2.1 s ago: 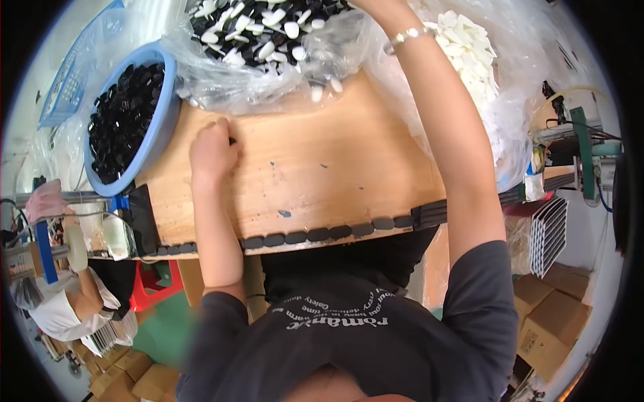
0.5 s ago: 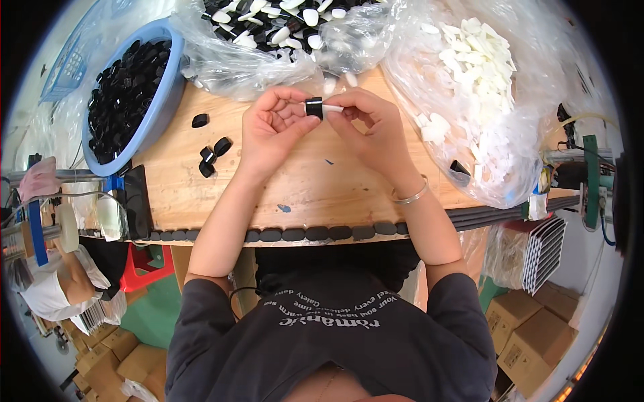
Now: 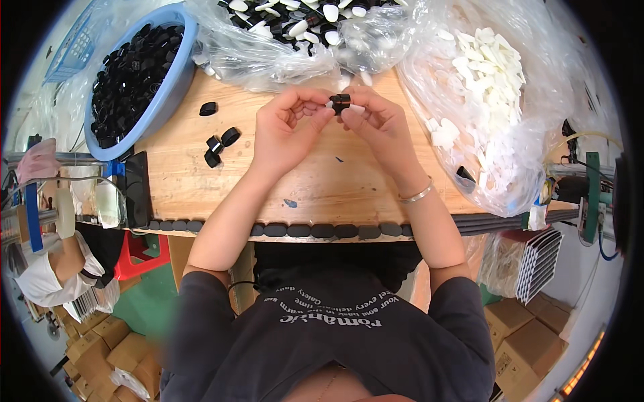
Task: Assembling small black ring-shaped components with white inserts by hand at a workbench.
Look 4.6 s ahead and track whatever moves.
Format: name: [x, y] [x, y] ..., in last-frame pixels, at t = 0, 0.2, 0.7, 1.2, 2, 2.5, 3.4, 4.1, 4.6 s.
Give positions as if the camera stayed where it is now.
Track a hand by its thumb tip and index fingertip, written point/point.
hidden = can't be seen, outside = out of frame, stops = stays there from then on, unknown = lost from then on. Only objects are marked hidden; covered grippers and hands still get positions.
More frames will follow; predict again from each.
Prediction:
black oval ring: [340, 104] [340, 105] [345, 100] [342, 105] [338, 110] [336, 113] [341, 108] [317, 97] [319, 98]
white flat insert: [351, 108] [354, 107] [348, 101] [343, 105] [335, 110] [335, 113] [332, 110] [314, 99] [316, 102]
left hand: [330, 115]/[326, 100] [326, 111]/[327, 105] [327, 105]/[328, 98] [328, 109]/[331, 106] [326, 117]/[331, 112] [324, 116]/[332, 109] [323, 114]/[328, 96] [324, 111]/[319, 78] [323, 115]/[321, 83]
right hand: [343, 115]/[336, 99] [338, 118]/[339, 95] [343, 114]/[361, 95] [342, 117]/[355, 103] [342, 119]/[350, 108] [341, 123]/[347, 112] [340, 119]/[348, 109] [455, 64]/[456, 59] [491, 128]/[493, 124]

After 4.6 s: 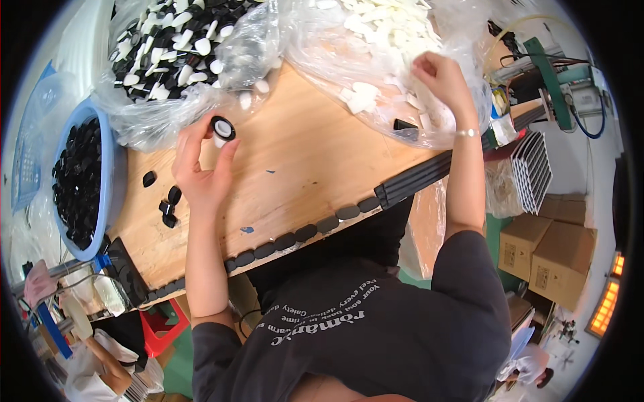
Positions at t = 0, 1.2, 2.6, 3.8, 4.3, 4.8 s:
black oval ring: [222, 128] [228, 122] [250, 125] [236, 124] [243, 126] [251, 127]
white flat insert: [221, 133] [227, 127] [251, 125] [237, 123] [244, 126] [249, 127]
left hand: [235, 140]/[217, 115] [244, 139]/[221, 109] [254, 135]/[242, 112] [240, 134]/[226, 113] [248, 137]/[233, 112] [252, 137]/[242, 112]
right hand: [414, 69]/[416, 63] [338, 33]/[330, 24] [255, 121]/[267, 112] [253, 133]/[244, 123] [258, 130]/[245, 116] [252, 135]/[245, 125]

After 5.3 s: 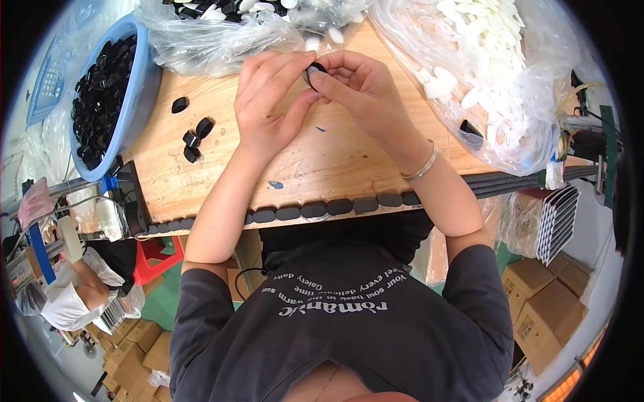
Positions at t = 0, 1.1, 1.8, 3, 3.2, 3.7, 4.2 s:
black oval ring: [316, 76] [313, 68] [310, 83] [319, 84] [322, 91] [321, 77] [334, 63]
white flat insert: [313, 75] [310, 69] [306, 87] hidden hidden hidden [309, 69]
right hand: [312, 81]/[306, 70] [316, 75]/[309, 63] [456, 20]/[453, 15] [320, 81]/[312, 72] [320, 86]/[309, 78] [318, 85]/[311, 64] [327, 72]/[321, 52]

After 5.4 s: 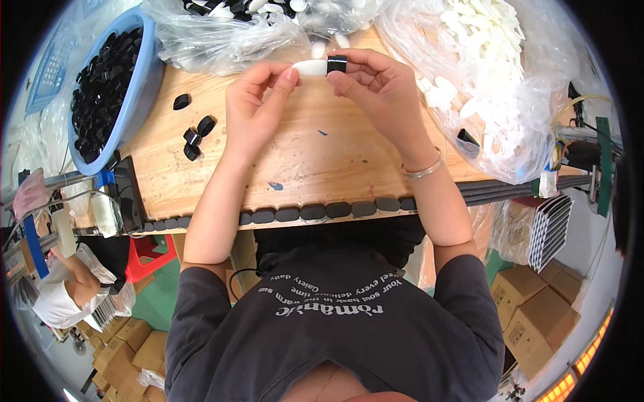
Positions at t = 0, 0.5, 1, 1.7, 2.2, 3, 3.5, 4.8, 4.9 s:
black oval ring: [336, 65] [320, 79] [331, 90] [338, 59] [338, 47] hidden hidden hidden hidden
white flat insert: [311, 68] [318, 79] [317, 72] [315, 62] [314, 54] hidden hidden hidden hidden
black oval ring: [181, 102] [181, 102] [181, 102] [181, 102] [181, 102] [201, 96] [299, 105] [315, 108] [315, 108]
left hand: [299, 78]/[297, 66] [317, 96]/[321, 63] [327, 104]/[334, 71] [306, 73]/[307, 62] [286, 75]/[290, 70] [209, 97]/[196, 86] [299, 104]/[298, 99] [351, 184]/[340, 164] [352, 186]/[342, 165]
right hand: [331, 80]/[328, 56] [319, 93]/[319, 74] [325, 86]/[320, 79] [342, 65]/[335, 49] [342, 49]/[331, 30] [470, 57]/[470, 50] [462, 37]/[463, 27] [392, 91]/[391, 81] [385, 89]/[384, 80]

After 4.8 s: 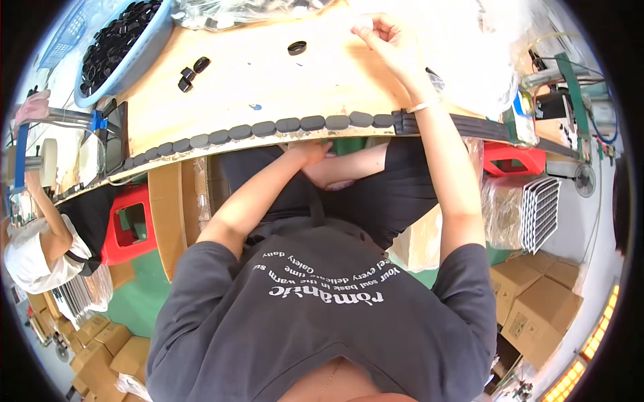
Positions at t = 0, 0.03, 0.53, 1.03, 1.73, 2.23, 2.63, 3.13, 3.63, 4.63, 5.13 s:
black oval ring: [297, 47] [297, 47] [301, 50] [302, 40] [298, 32] [309, 18] [309, 23] [313, 16] [309, 17] stops
white flat insert: [362, 23] [361, 24] [329, 3] [313, 28] [307, 29] [322, 21] [322, 27] [317, 17] [310, 19] stops
left hand: [332, 149]/[322, 134] [333, 149]/[324, 133] [308, 55]/[292, 42] [309, 49]/[301, 39] [306, 43]/[302, 29] [300, 26]/[297, 19] [299, 31]/[299, 28] [302, 23]/[303, 27] [301, 25]/[302, 31] [300, 32]/[300, 27] [304, 30]/[304, 12]
right hand: [359, 32]/[359, 28] [354, 30]/[354, 27] [327, 7]/[326, 2] [312, 32]/[310, 24] [311, 34]/[308, 23] [315, 21]/[308, 19] [313, 30]/[308, 23] [317, 19]/[329, 3] [314, 22]/[329, 2] [312, 28]/[318, 13] [313, 26]/[314, 14]

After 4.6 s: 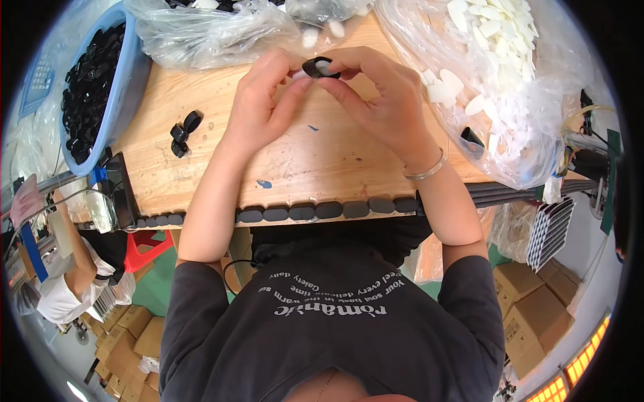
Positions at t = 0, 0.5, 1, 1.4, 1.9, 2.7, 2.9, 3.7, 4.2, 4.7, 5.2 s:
white flat insert: [318, 68] [314, 69] [313, 69] [312, 67] [314, 66] [316, 70] [316, 72] [305, 73] [302, 78] [307, 79] [302, 83]
left hand: [306, 81]/[304, 74] [310, 79]/[309, 58] [309, 79]/[307, 58] [308, 78]/[307, 58] [307, 77]/[308, 59] [312, 80]/[308, 65] [313, 81]/[313, 65] [311, 77]/[309, 67] [311, 80]/[314, 76] [316, 83]/[312, 85] [308, 92]/[307, 86]
right hand: [322, 84]/[330, 63] [323, 83]/[324, 68] [323, 83]/[324, 69] [323, 82]/[322, 66] [322, 80]/[322, 64] [332, 71]/[336, 67] [331, 75]/[332, 69] [328, 77]/[326, 66] [326, 80]/[326, 68] [326, 77]/[326, 63] [322, 89]/[322, 73]

